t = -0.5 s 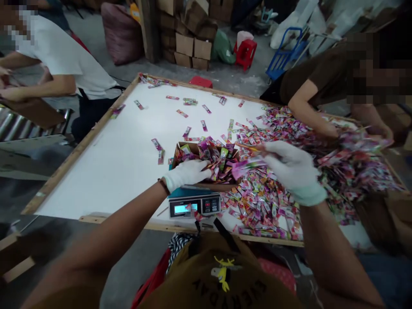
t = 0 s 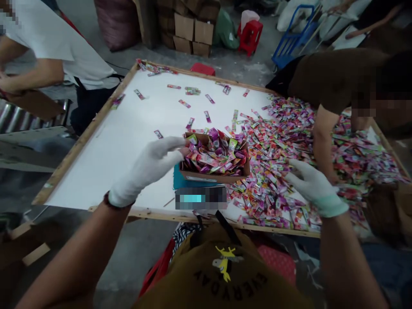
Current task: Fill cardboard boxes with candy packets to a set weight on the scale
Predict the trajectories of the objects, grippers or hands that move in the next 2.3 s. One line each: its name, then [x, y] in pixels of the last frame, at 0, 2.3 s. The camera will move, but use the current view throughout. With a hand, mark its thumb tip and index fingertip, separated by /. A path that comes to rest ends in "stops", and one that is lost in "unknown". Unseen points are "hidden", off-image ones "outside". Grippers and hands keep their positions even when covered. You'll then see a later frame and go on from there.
right hand: [284, 173]/[283, 164] [273, 172]/[282, 174]

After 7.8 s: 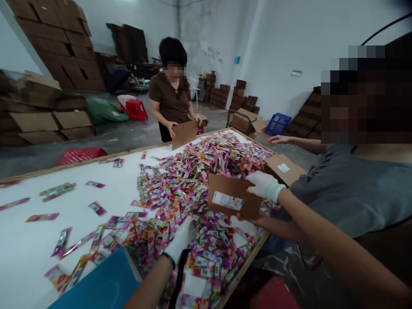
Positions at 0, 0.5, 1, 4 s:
cardboard box of candy packets: [233, 194] [160, 257] outside outside
right hand: [248, 189]/[248, 184] [198, 279]/[196, 282] outside outside

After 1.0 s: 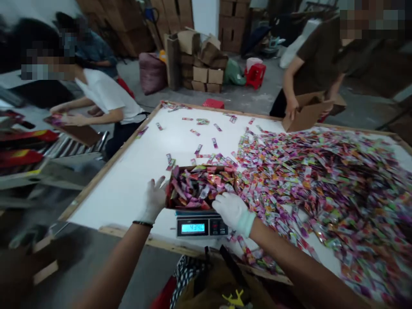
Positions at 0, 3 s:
left hand: [152, 179]/[163, 178] [165, 202]/[161, 201]
right hand: [220, 210]/[216, 212] [233, 203]/[236, 195]

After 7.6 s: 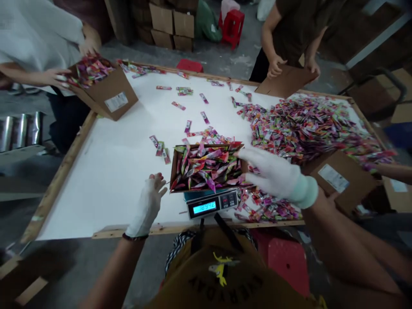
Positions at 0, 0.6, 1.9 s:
left hand: [150, 174]/[158, 179] [138, 189]/[148, 189] [153, 167]/[159, 168]
right hand: [243, 173]/[230, 157] [221, 165]/[203, 150] [254, 163]/[240, 159]

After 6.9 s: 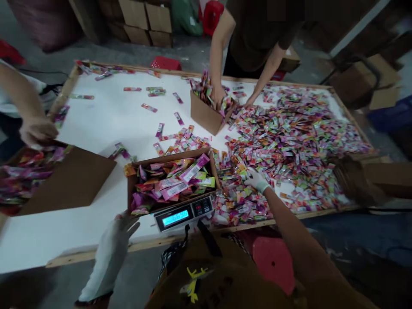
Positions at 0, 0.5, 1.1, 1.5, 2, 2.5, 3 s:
handful of candy packets: [243, 172] [172, 150] hidden hidden hidden hidden hidden
handful of candy packets: hidden hidden hidden hidden [233, 190] [173, 183] hidden
left hand: [122, 213]/[128, 215] [115, 208]/[119, 169] [131, 199]/[139, 181] [85, 218]/[94, 206] [105, 219]/[113, 207] [108, 218]/[118, 203] [93, 228]/[104, 215]
right hand: [245, 183]/[245, 178] [193, 167]/[183, 154] [185, 193]/[165, 177] [233, 181]/[244, 168] [237, 201]/[234, 194] [188, 182]/[181, 181] [177, 171]/[179, 167]

